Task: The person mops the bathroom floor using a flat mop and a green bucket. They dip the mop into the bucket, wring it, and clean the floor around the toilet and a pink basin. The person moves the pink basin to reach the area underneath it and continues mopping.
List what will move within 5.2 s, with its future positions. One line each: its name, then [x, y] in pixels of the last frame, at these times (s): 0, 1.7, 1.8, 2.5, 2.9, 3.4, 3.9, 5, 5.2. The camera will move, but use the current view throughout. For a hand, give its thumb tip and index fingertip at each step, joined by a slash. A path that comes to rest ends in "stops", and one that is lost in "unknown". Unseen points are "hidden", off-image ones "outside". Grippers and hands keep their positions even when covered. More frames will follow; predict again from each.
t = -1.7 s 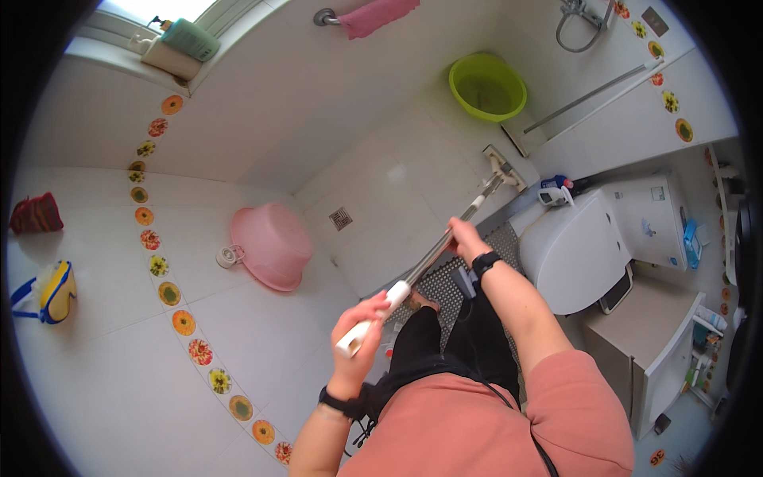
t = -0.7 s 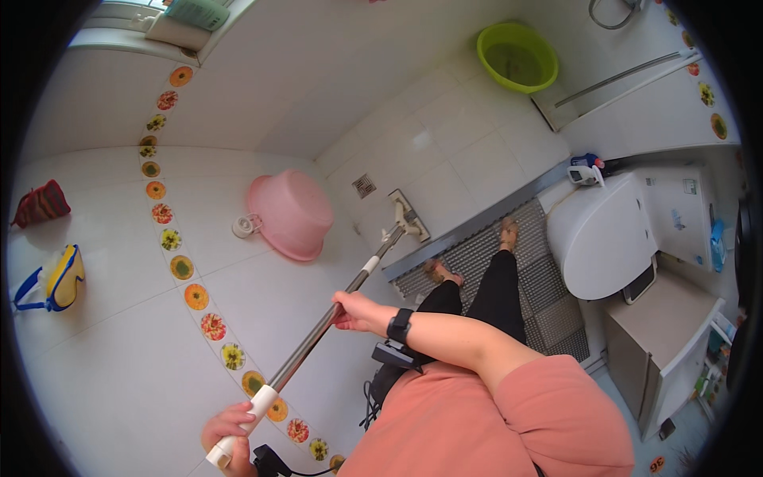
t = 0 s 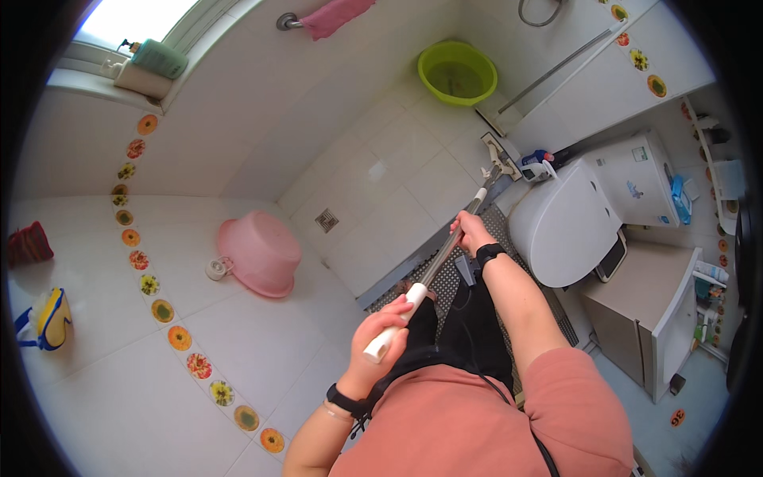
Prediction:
flat mop with metal pole and white grip: [448, 247] [356, 331] [362, 326] [504, 126] [531, 125] [537, 115] [543, 128] [575, 104] [596, 98]
left hand: [401, 334]/[401, 327] outside outside [505, 209]/[516, 178] [342, 356]/[338, 349] [361, 352]/[358, 345] [353, 333]/[352, 324] [492, 94]/[488, 92] [496, 78]/[482, 80]
right hand: [454, 216]/[454, 219] [369, 264]/[365, 263] [378, 253]/[374, 252] [511, 154]/[508, 159] [566, 150]/[553, 154] [569, 145]/[562, 146] [573, 173]/[568, 176] [676, 218]/[667, 213] unknown

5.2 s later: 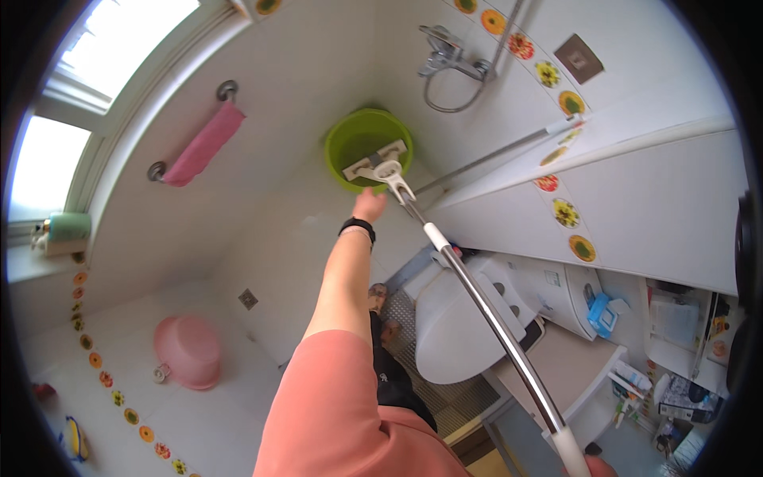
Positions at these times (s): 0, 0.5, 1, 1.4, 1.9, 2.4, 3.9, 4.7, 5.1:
flat mop with metal pole and white grip: [465, 280] [453, 277] [451, 285] [452, 326] [437, 383] [334, 408] [192, 272] [193, 372] [206, 396]
left hand: [382, 195]/[371, 192] [407, 170]/[395, 177] [422, 191]/[411, 191] [417, 208]/[401, 203] [477, 405]/[496, 401] [387, 447]/[387, 446] [133, 316]/[140, 319] [172, 447]/[181, 452] [212, 469]/[218, 468]
right hand: outside/[570, 467] [530, 458]/[526, 443] [518, 452]/[517, 434] [517, 470]/[516, 452] [511, 464]/[507, 451] [424, 420]/[406, 414] [231, 235]/[228, 238] [205, 351]/[207, 355] [214, 376]/[216, 378]

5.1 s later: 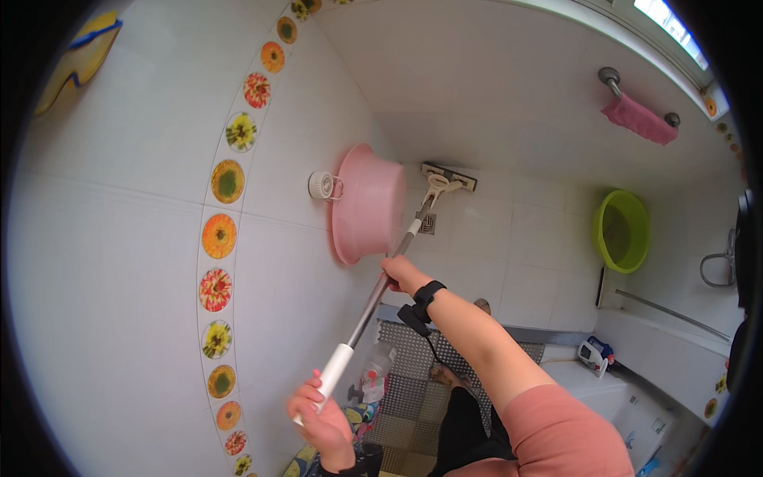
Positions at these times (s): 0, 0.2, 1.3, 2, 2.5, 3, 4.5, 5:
flat mop with metal pole and white grip: [384, 283] [382, 287] [358, 440] [413, 351] [390, 368] [373, 409] [384, 406] [369, 460]
left hand: [301, 402]/[310, 404] [340, 421]/[341, 418] outside [377, 475]/[369, 476] outside outside outside outside
right hand: [382, 262]/[380, 266] [379, 270]/[380, 276] [359, 418]/[364, 422] [417, 305]/[417, 312] [387, 360]/[391, 367] [377, 377]/[379, 382] [389, 378]/[394, 383] [373, 430]/[380, 434]

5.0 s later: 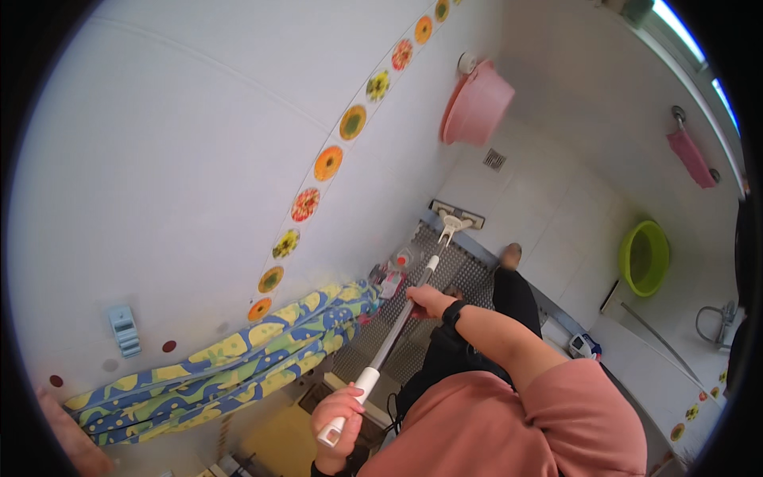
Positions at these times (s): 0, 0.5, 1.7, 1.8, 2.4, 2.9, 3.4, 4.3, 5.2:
flat mop with metal pole and white grip: [411, 304] [518, 235] [483, 265] [508, 257] [581, 239] [456, 269] [581, 293] [571, 238] [544, 225]
left hand: [360, 415]/[352, 413] [474, 335]/[464, 335] [397, 384]/[380, 384] [435, 363]/[425, 360] [557, 285]/[561, 279] [344, 368]/[338, 363] [542, 332]/[550, 326] [522, 158]/[519, 153] [456, 124]/[454, 120]
right hand: [406, 293]/[409, 301] [499, 229]/[496, 235] [455, 260]/[451, 271] [484, 248]/[480, 259] [567, 238]/[561, 244] [426, 262]/[420, 272] [561, 276]/[554, 278] [539, 218]/[529, 224] [505, 203]/[492, 207]

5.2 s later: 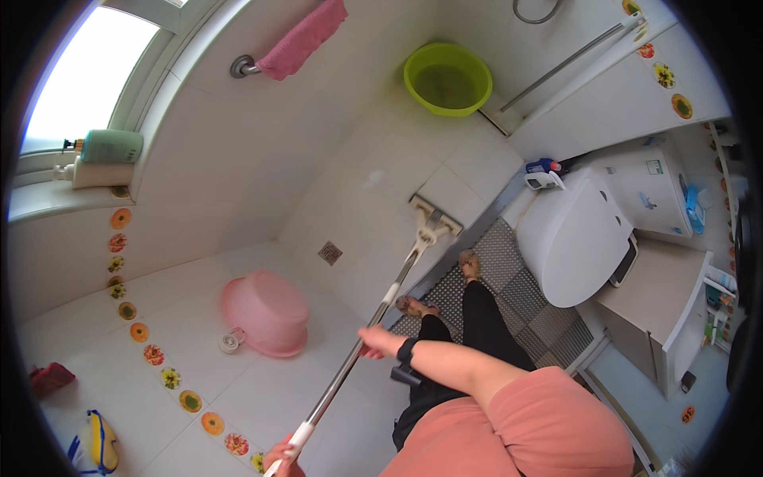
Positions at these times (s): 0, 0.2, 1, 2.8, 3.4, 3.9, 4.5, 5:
flat mop with metal pole and white grip: [381, 311] [371, 320] [406, 256] [370, 389] [469, 274] [380, 356] [368, 358] [478, 238]
left hand: [286, 461]/[283, 454] [283, 467]/[280, 461] [334, 360]/[331, 354] outside [431, 428]/[427, 420] outside outside [437, 351]/[436, 347]
right hand: [358, 332]/[361, 346] [352, 336]/[357, 339] [406, 228]/[406, 241] [353, 400]/[360, 409] [461, 260]/[462, 265] [374, 346]/[378, 359] [358, 354]/[361, 367] [474, 209]/[475, 216]

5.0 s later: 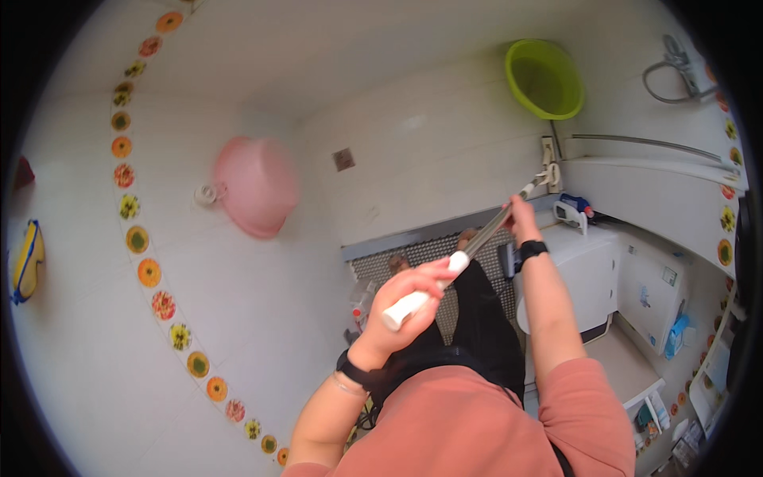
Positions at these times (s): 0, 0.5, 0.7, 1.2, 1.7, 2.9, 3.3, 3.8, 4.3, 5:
flat mop with metal pole and white grip: [495, 223] [334, 293] [324, 292] [332, 185] [298, 82] [282, 80] stops
left hand: [437, 300]/[440, 294] [218, 409]/[218, 403] [207, 430]/[206, 420] [148, 309]/[133, 302] outside/[130, 13] [254, 36]/[253, 23] [340, 221]/[346, 209] [352, 305]/[345, 282] [455, 302]/[455, 290] [488, 313]/[485, 299]
right hand: [510, 196]/[506, 201] [329, 278]/[334, 288] [318, 280]/[320, 290] [435, 202]/[429, 204] [582, 337]/[581, 333] [556, 378]/[555, 372] [590, 381]/[590, 373] [657, 368]/[657, 363] [670, 338]/[669, 340] [669, 331]/[669, 330]

